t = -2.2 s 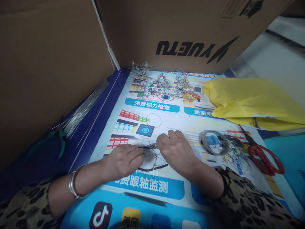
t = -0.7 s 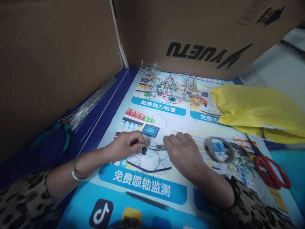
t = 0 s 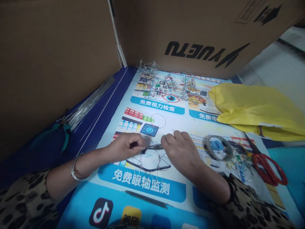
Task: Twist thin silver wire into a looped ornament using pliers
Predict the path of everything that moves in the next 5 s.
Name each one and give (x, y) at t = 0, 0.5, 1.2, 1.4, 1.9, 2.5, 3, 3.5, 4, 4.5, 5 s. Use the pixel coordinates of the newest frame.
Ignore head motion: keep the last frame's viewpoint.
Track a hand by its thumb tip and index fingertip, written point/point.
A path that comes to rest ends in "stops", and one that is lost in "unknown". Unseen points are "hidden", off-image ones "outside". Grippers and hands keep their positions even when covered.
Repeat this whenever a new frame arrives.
yellow-handled needle-nose pliers: (159, 147) (158, 147) (158, 147) (160, 147) (160, 146) (182, 150) (177, 151) (176, 150) (181, 151) (182, 150) (177, 149)
left hand: (144, 147)/(142, 150) (144, 144)/(143, 147) (142, 144)/(143, 147) (142, 145)/(144, 149) (144, 147)/(143, 149) (145, 147)/(144, 148) (146, 147)/(146, 149) (146, 147)/(146, 149) (147, 149)/(147, 150) (147, 149)/(150, 148) (148, 149)/(150, 149)
right hand: (168, 143)/(166, 143) (169, 142)/(166, 144) (168, 142)/(166, 144) (169, 142)/(166, 141) (168, 142)/(166, 141) (184, 151)/(189, 151) (180, 150)/(185, 152) (179, 151)/(185, 151) (182, 154)/(191, 154) (183, 152)/(190, 152) (177, 149)/(186, 151)

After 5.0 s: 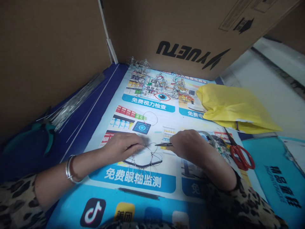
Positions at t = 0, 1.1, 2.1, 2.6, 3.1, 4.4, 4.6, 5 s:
yellow-handled needle-nose pliers: (168, 144) (157, 138) (158, 141) (161, 143) (156, 148) (153, 149) stops
right hand: (168, 145)/(176, 146) (165, 138)/(166, 140) (166, 140)/(167, 143) (167, 141)/(169, 143) (167, 146)/(166, 150) (165, 146)/(164, 151) stops

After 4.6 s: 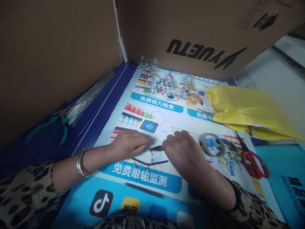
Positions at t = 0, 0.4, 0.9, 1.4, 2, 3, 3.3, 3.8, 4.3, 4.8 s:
yellow-handled needle-nose pliers: (160, 148) (160, 147) (161, 143) (159, 136) (154, 138) stops
looped silver wire ornament: (149, 157) (148, 156) (147, 152) (145, 149) stops
left hand: (147, 144)/(147, 147) (149, 144)/(149, 146) (146, 138)/(148, 138) (138, 132)/(138, 134) (143, 136)/(143, 136) (143, 136)/(145, 139) (142, 139)/(145, 140) (142, 138)/(143, 140) stops
right hand: (172, 146)/(171, 151) (172, 145)/(170, 150) (171, 141)/(170, 144) (154, 142)/(162, 135) (154, 141)/(161, 138) stops

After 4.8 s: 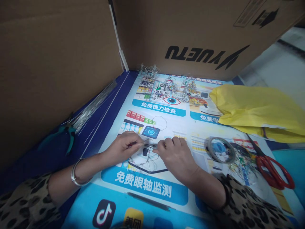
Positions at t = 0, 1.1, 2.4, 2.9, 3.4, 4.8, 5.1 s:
left hand: (142, 144)/(143, 146) (141, 144)/(139, 150) (140, 146)/(141, 150) (141, 143)/(141, 145) (142, 144)/(141, 147) (139, 141)/(136, 145) (139, 141)/(137, 144)
right hand: (157, 150)/(163, 146) (156, 153)/(161, 151) (157, 153)/(161, 154) (159, 152)/(166, 152) (156, 154)/(162, 152) (157, 152)/(159, 150) (157, 153)/(158, 149)

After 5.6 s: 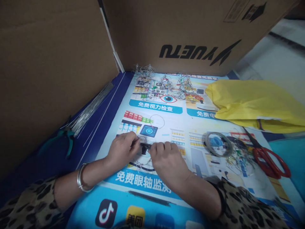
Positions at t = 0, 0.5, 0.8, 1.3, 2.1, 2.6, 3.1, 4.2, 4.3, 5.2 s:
yellow-handled needle-nose pliers: (148, 146) (148, 146) (148, 147) (148, 146) (149, 146) (149, 146) (149, 146) (159, 142) (160, 139) (167, 138)
looped silver wire ornament: (144, 158) (144, 158) (143, 158) (143, 157) (144, 157) (145, 157) (145, 157) (144, 153) (144, 151) (139, 155)
left hand: (137, 140)/(135, 144) (137, 140)/(135, 145) (137, 140)/(135, 144) (138, 142)/(137, 145) (138, 142)/(138, 146) (138, 142)/(139, 145) (138, 142)/(139, 145) (140, 139)/(142, 138) (140, 136)/(141, 133) (129, 150)/(133, 145)
right hand: (159, 152)/(156, 146) (159, 152)/(156, 147) (156, 151)/(156, 148) (158, 150)/(157, 150) (154, 150)/(157, 151) (152, 150)/(158, 150) (153, 150)/(158, 151) (157, 145)/(163, 143) (159, 142)/(163, 140) (152, 148)/(144, 147)

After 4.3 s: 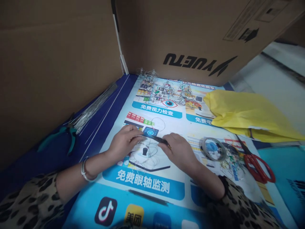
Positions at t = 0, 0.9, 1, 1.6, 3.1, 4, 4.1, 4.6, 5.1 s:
yellow-handled needle-nose pliers: (162, 141) (170, 140) stops
looped silver wire ornament: (145, 151) (142, 155) (141, 156) (137, 155) (139, 155) (144, 154) (144, 154) (146, 155) (147, 154)
left hand: (142, 137)/(144, 135) (132, 150)/(136, 145) (133, 151)/(135, 149) (133, 152)/(133, 150) (131, 148)/(132, 146) (138, 161)/(143, 142) (137, 160)/(143, 142) (139, 162)/(145, 146) (140, 160)/(145, 146)
right hand: (160, 144)/(163, 142) (154, 149)/(146, 148) (151, 151)/(144, 151) (142, 157)/(144, 157) (145, 148)/(146, 150) (147, 144)/(142, 138) (147, 144)/(143, 139) (155, 146)/(152, 138) (169, 142)/(163, 135)

